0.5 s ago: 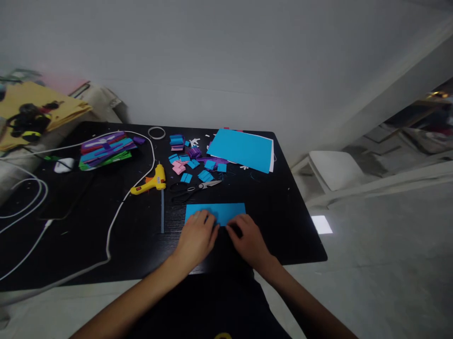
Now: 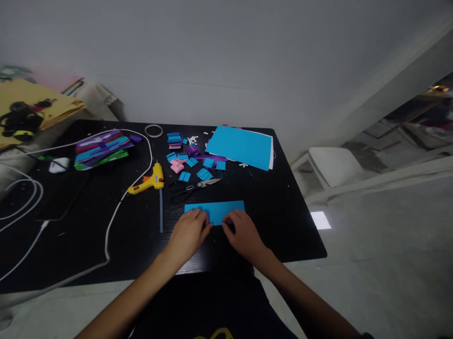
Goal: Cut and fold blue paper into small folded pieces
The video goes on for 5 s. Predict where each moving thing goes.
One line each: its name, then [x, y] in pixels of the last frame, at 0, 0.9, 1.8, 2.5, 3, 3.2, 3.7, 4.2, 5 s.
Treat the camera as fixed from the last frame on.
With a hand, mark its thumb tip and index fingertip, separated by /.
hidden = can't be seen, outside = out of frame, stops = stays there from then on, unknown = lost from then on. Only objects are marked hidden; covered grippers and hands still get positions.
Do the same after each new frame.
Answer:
left hand: [225, 226]/[222, 230] [204, 229]/[200, 234] [206, 225]/[208, 224] [216, 231]/[221, 222] stops
right hand: [241, 226]/[240, 230] [241, 227]/[241, 230] [241, 227]/[241, 229] [225, 227]/[225, 230] [252, 224]/[252, 227] [261, 224]/[261, 227] [264, 224]/[264, 227] [262, 218]/[262, 222] [247, 224]/[248, 227]

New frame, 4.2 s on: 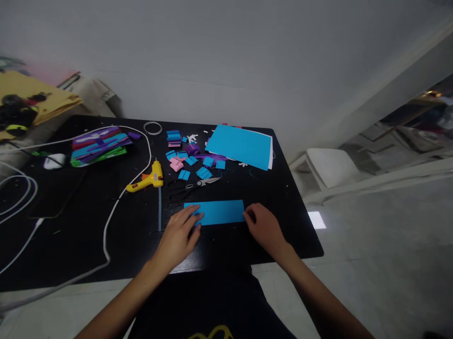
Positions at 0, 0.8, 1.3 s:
right hand: [261, 217]/[261, 221] [245, 224]/[246, 226] [255, 222]/[255, 226]

